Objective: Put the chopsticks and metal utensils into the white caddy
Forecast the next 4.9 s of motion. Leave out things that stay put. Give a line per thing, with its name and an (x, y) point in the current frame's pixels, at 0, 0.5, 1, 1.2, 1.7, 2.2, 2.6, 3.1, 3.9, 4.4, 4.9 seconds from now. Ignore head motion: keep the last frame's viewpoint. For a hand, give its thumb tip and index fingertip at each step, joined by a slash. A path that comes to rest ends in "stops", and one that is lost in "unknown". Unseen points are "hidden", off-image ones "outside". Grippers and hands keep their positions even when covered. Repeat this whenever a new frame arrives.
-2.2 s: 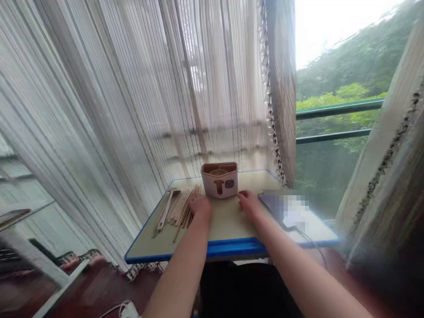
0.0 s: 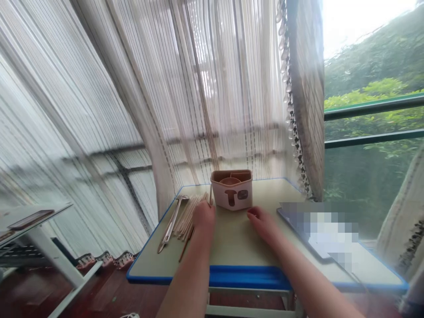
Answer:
wooden chopstick: (211, 200) (210, 203) (210, 203) (209, 197) (215, 184) (223, 196) (230, 190) (246, 181) (244, 176) (226, 140) (233, 145)
left hand: (210, 205)/(208, 207) (209, 213)/(210, 213) (209, 212)/(211, 213) (210, 205)/(209, 207) (213, 192)/(214, 191) (223, 192)/(223, 188) (230, 194)/(229, 191) (255, 165)/(253, 170) (239, 159)/(238, 157) (225, 136)/(224, 132) (235, 145)/(233, 143)
right hand: (249, 212)/(247, 213) (248, 213)/(246, 214) (248, 213)/(246, 214) (248, 213)/(246, 214) (249, 211)/(246, 213) (231, 224)/(228, 217) (238, 214)/(235, 210) (250, 205)/(245, 204) (250, 203)/(244, 201) (240, 165)/(237, 168) (242, 165)/(239, 168)

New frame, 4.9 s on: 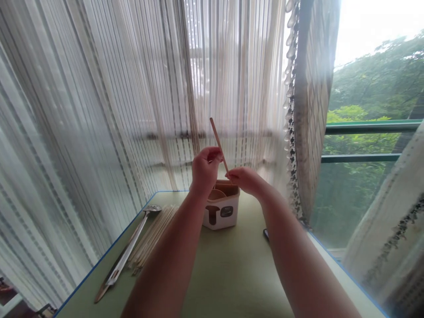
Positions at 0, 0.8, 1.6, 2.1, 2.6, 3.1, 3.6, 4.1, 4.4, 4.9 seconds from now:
wooden chopstick: (221, 152) (221, 155) (228, 163) (225, 166) (228, 177) (230, 177) (234, 176) (237, 176) (239, 177) (240, 178)
white utensil caddy: (219, 206) (219, 206) (217, 213) stops
left hand: (224, 153)/(222, 150) (223, 156)/(221, 153) (218, 182)/(218, 184) (226, 167)/(225, 161) (225, 171)/(227, 168) (226, 179)/(227, 177) (232, 184)/(235, 184) (235, 185)/(237, 184) (238, 186)/(241, 185) (238, 185)/(241, 186)
right hand: (230, 177)/(226, 181) (229, 174)/(227, 176) (233, 183)/(232, 184) (229, 184)/(227, 184) (228, 183)/(227, 183) (232, 172)/(232, 178) (236, 171)/(236, 176) (239, 168)/(239, 176) stops

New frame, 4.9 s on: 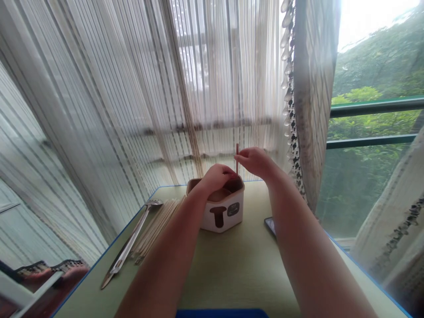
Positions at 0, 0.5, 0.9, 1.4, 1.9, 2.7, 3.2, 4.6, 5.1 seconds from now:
wooden chopstick: hidden hidden (166, 259) (164, 262) (186, 249) (180, 234) (175, 234) (197, 205) (216, 191)
left hand: (235, 175)/(239, 176) (224, 159)/(229, 157) (152, 182)/(163, 184) (155, 199)/(163, 204) (169, 203)/(171, 202) (172, 207)/(171, 207) (170, 204)/(168, 202) (199, 172)/(198, 167) (222, 161)/(219, 158)
right hand: (237, 156)/(238, 164) (249, 135)/(249, 135) (225, 142)/(223, 140) (171, 256)/(168, 251) (184, 246)/(187, 238) (186, 238)/(191, 245) (181, 239)/(180, 243) (201, 218)/(201, 221) (217, 203)/(216, 204)

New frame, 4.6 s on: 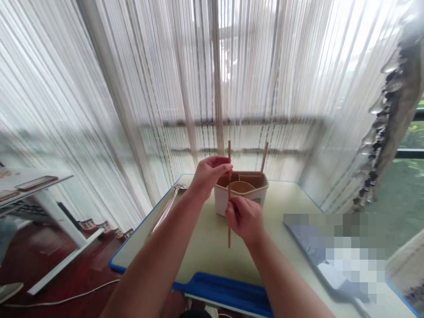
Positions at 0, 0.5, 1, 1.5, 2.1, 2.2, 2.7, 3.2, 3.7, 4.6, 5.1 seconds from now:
wooden chopstick: (229, 193) (246, 184) (253, 168) (250, 136) (255, 141) (255, 144) (258, 159) (264, 164) stops
left hand: (233, 164)/(231, 160) (255, 158)/(251, 154) (259, 146)/(256, 141) (250, 125)/(248, 122) (256, 135)/(253, 132) (255, 136)/(251, 133) (260, 158)/(259, 156) (266, 165)/(265, 164) (266, 167)/(266, 165) (269, 170)/(268, 164) (211, 159)/(207, 155)
right hand: (230, 205)/(229, 208) (244, 195)/(242, 195) (250, 186)/(248, 184) (256, 154)/(252, 154) (262, 160)/(261, 164) (263, 160)/(261, 163) (265, 164)/(265, 168) (275, 154)/(271, 153) (275, 146)/(271, 143) (280, 141)/(278, 140) (255, 140)/(250, 137)

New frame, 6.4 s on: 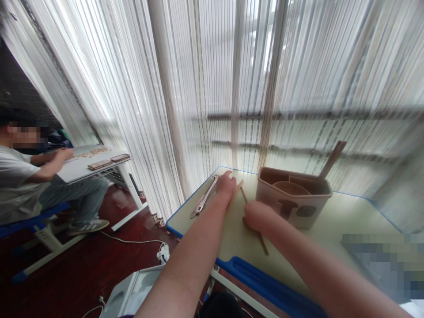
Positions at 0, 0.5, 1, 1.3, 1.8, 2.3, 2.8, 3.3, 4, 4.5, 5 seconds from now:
wooden chopstick: (254, 219) (253, 214) (252, 208) (253, 205) (252, 201) (259, 196) (316, 150) (331, 127) (329, 138) (322, 155) (324, 166)
left hand: (233, 178)/(232, 172) (236, 180)/(237, 182) (240, 180)/(240, 182) (244, 178)/(246, 177) (244, 172)/(244, 171) (244, 169)/(244, 167) (316, 113)/(312, 115) (337, 116)/(332, 113) (337, 130)/(333, 127) (329, 149)/(327, 146) (326, 168)/(325, 167)

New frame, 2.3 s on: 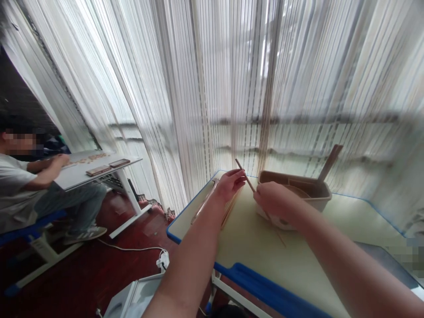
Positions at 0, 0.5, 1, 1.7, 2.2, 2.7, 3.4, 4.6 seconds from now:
wooden chopstick: (259, 200) (313, 155) (326, 133) (324, 143) (319, 158) (321, 169) stops
left hand: (244, 173)/(244, 171) (312, 119)/(308, 121) (331, 122)/(327, 119) (332, 135)/(328, 132) (326, 153)/(324, 150) (324, 171)/(323, 170) (326, 172)/(324, 171) (301, 158)/(286, 149)
right hand: (258, 194)/(261, 201) (322, 158)/(318, 170) (330, 147)/(323, 156) (329, 157)/(321, 164) (323, 174)/(319, 175) (354, 157)/(353, 157) (341, 157)/(337, 157) (349, 142)/(353, 131)

